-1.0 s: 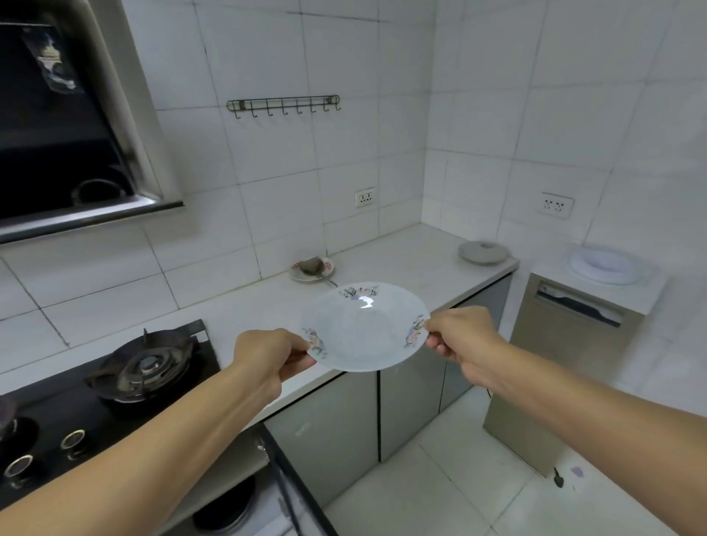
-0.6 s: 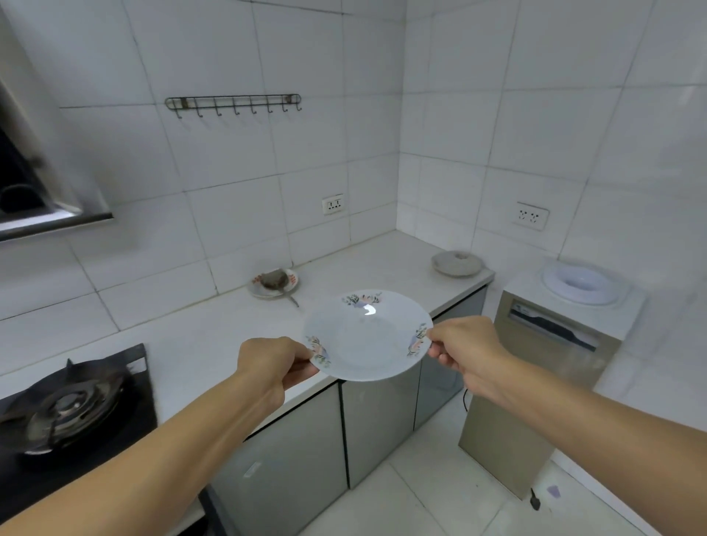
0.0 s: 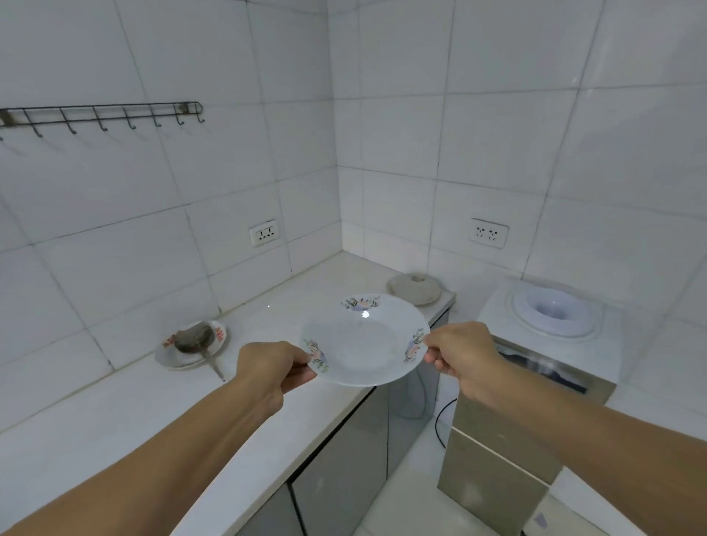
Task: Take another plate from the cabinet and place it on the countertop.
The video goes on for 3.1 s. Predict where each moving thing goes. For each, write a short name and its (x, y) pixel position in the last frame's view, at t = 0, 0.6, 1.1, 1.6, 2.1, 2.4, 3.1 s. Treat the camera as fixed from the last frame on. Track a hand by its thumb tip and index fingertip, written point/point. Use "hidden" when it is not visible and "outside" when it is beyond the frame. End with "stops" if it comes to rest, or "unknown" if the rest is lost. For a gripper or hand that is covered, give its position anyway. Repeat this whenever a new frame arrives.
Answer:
white plate with floral rim: (365, 339) (407, 264) (412, 257) (411, 269) (412, 278) stops
left hand: (309, 360)/(306, 357) (373, 278)/(371, 275) (385, 268)/(384, 265) (387, 276)/(386, 273) (389, 286)/(389, 283) stops
right hand: (428, 341)/(424, 342) (445, 268)/(445, 265) (443, 264)/(442, 258) (439, 277)/(437, 270) (440, 287)/(437, 281) (440, 290)/(436, 286) (437, 292)/(436, 287)

